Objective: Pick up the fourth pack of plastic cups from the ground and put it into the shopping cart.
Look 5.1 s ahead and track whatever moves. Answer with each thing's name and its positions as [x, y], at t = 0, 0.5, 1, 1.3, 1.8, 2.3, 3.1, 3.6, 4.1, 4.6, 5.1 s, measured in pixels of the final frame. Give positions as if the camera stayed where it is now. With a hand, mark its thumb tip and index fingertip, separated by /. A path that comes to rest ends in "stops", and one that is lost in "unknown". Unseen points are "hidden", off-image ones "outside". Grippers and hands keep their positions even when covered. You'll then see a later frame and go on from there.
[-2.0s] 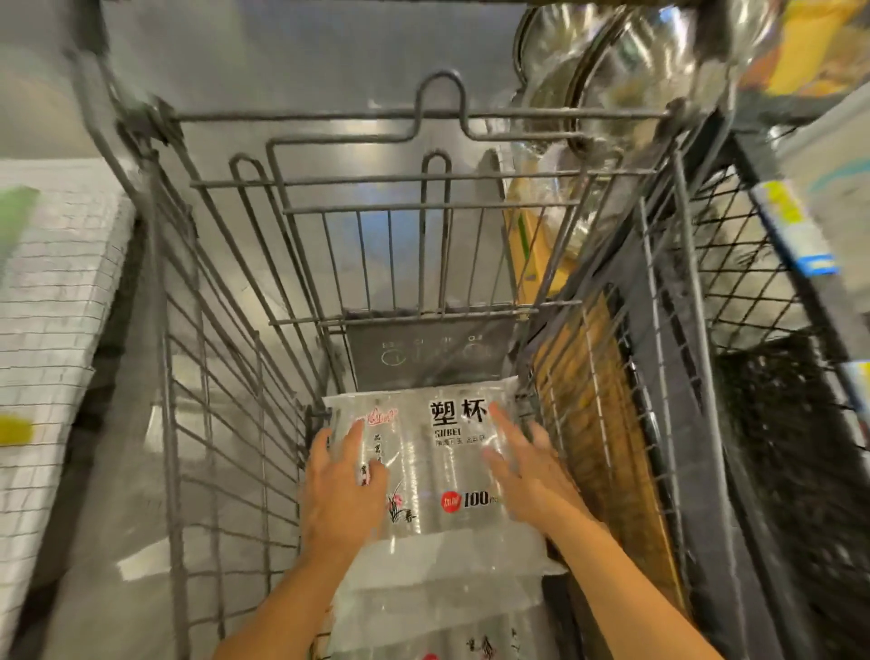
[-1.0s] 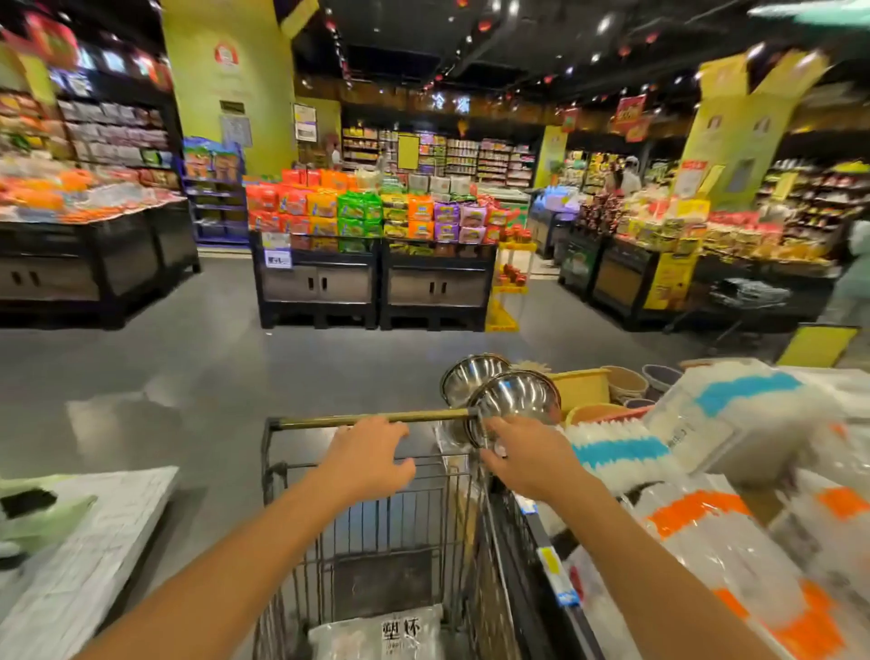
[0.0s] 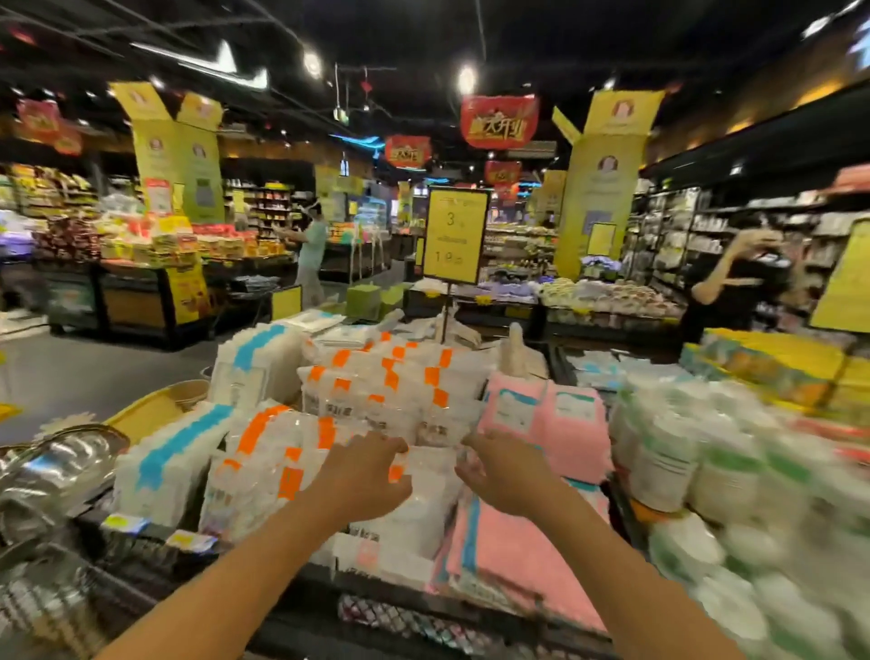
left hand: [420, 474]/[413, 444] [812, 613]/[774, 562] unknown
right hand: [463, 466]/[469, 445] [856, 637]/[860, 594] unknown

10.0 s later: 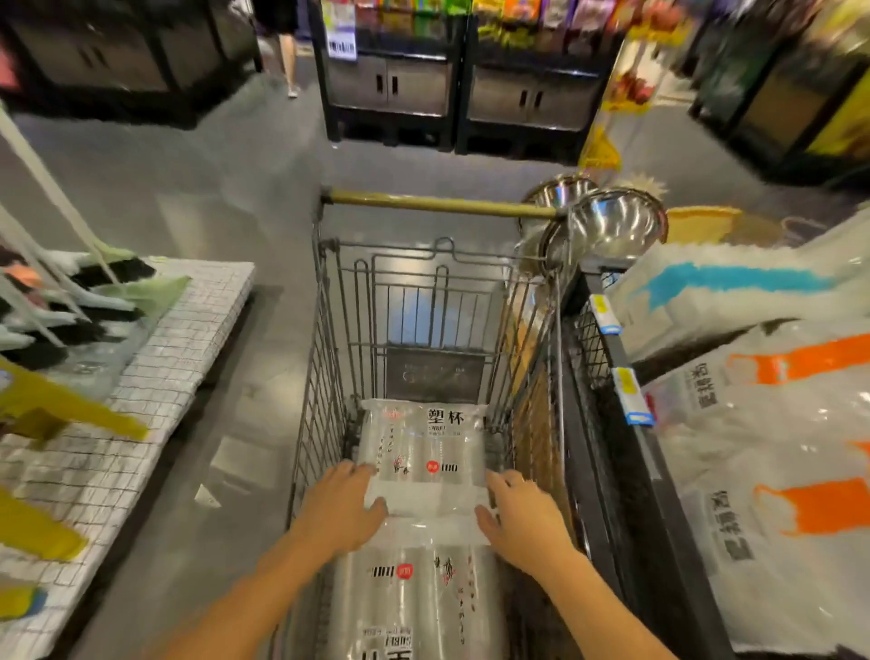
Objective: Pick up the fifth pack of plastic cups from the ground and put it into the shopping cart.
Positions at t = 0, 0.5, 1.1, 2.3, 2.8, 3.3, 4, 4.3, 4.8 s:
left hand: [386, 493]/[376, 462] [451, 298]/[438, 247] [768, 272]/[731, 219] unknown
right hand: [477, 499]/[484, 465] [587, 278]/[583, 251] outside unknown

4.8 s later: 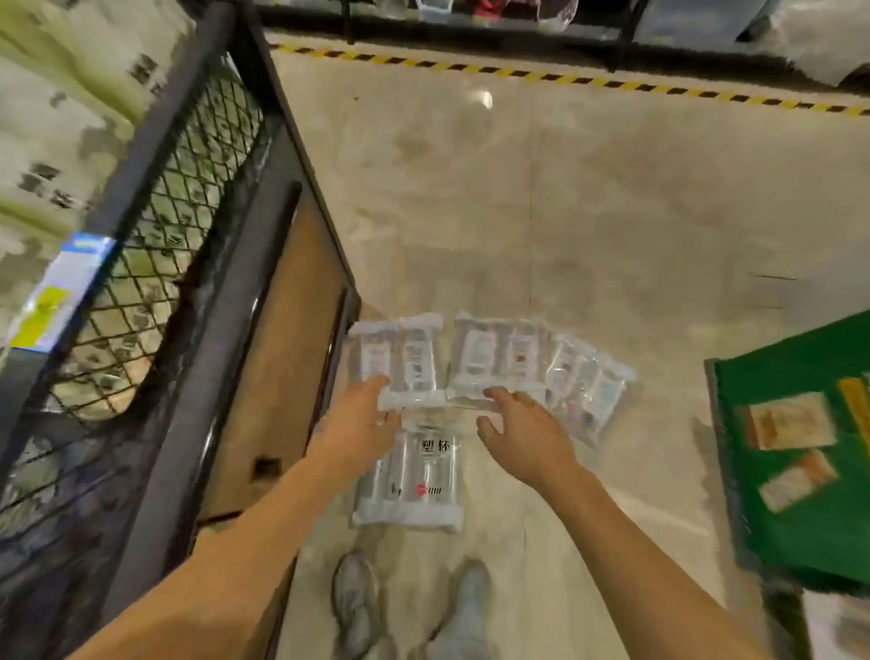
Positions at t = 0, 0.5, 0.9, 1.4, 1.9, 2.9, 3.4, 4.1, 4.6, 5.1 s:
clear pack of plastic cups: [412, 476] [412, 476] [415, 468] [431, 342] hidden hidden hidden hidden hidden hidden
left hand: [395, 407]/[388, 372] [391, 462]/[378, 441] [389, 462]/[381, 439] [369, 326]/[356, 276] unknown
right hand: [484, 411]/[487, 385] [442, 475]/[449, 451] [442, 468]/[452, 442] [486, 329]/[505, 274] unknown

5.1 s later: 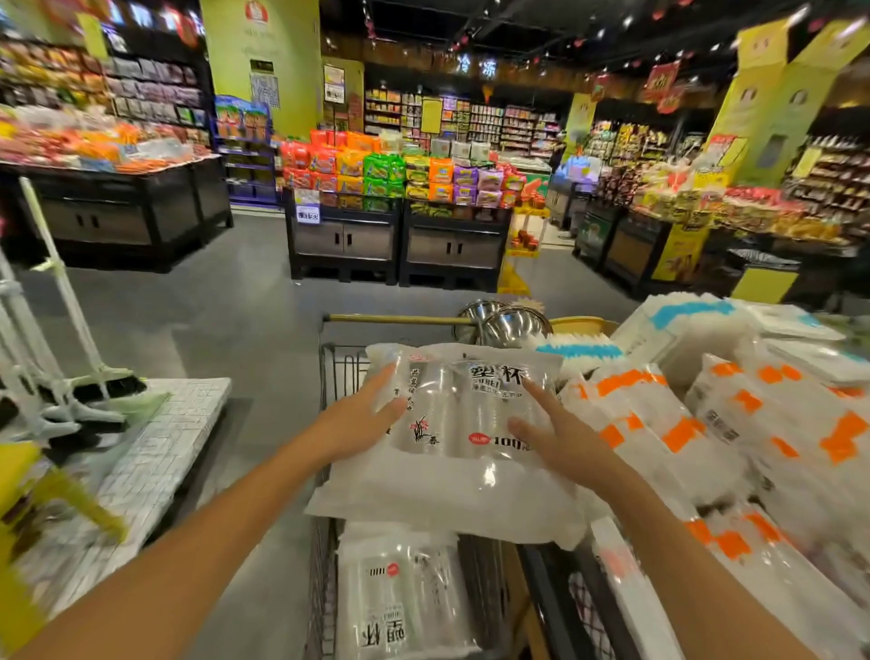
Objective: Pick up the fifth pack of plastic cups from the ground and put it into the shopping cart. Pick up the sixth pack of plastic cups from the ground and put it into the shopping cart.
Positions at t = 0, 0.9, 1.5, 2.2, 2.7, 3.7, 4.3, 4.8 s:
clear pack of plastic cups: [455, 435] [405, 420] [399, 453] [398, 443] [398, 443] hidden hidden hidden
left hand: [407, 397]/[399, 356] [381, 422]/[373, 401] [374, 456]/[369, 436] [396, 343]/[394, 338] [428, 305]/[430, 301] outside unknown
right hand: [508, 417]/[523, 377] [430, 423]/[438, 403] [417, 454]/[426, 438] [442, 349]/[442, 340] [469, 316]/[474, 308] unknown

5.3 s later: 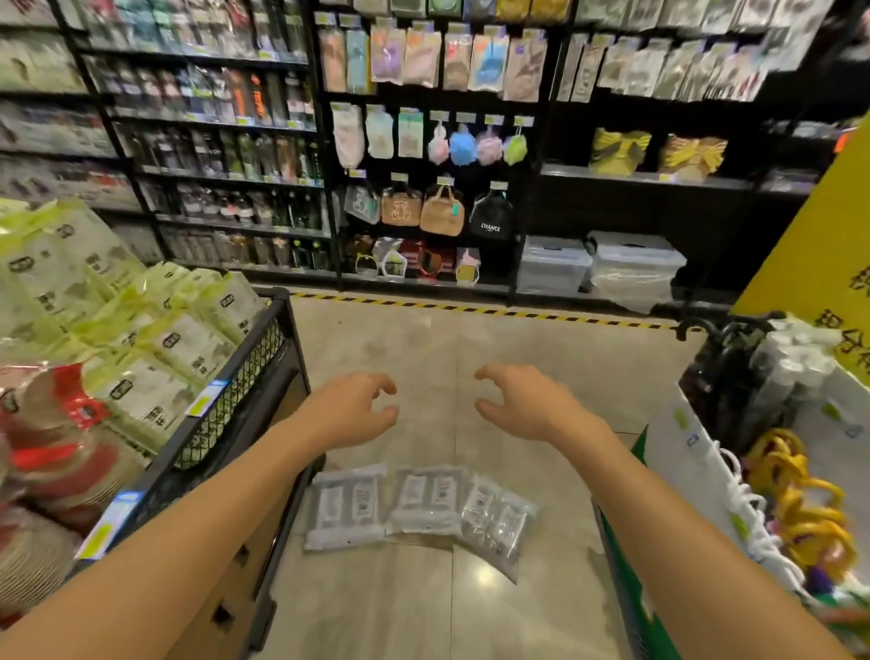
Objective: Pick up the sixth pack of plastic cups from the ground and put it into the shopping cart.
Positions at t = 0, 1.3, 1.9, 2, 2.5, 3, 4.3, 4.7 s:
clear pack of plastic cups: [427, 499] [427, 499] [428, 496] [427, 484] [410, 336] [380, 225] hidden hidden
left hand: [403, 404]/[398, 384] [408, 449]/[408, 444] [409, 477]/[404, 468] [407, 467]/[403, 455] [388, 320]/[381, 308] [346, 202]/[330, 190] unknown
right hand: [478, 397]/[476, 369] [449, 452]/[452, 446] [442, 480]/[449, 469] [441, 468]/[447, 456] [430, 320]/[435, 304] [402, 199]/[404, 186] unknown

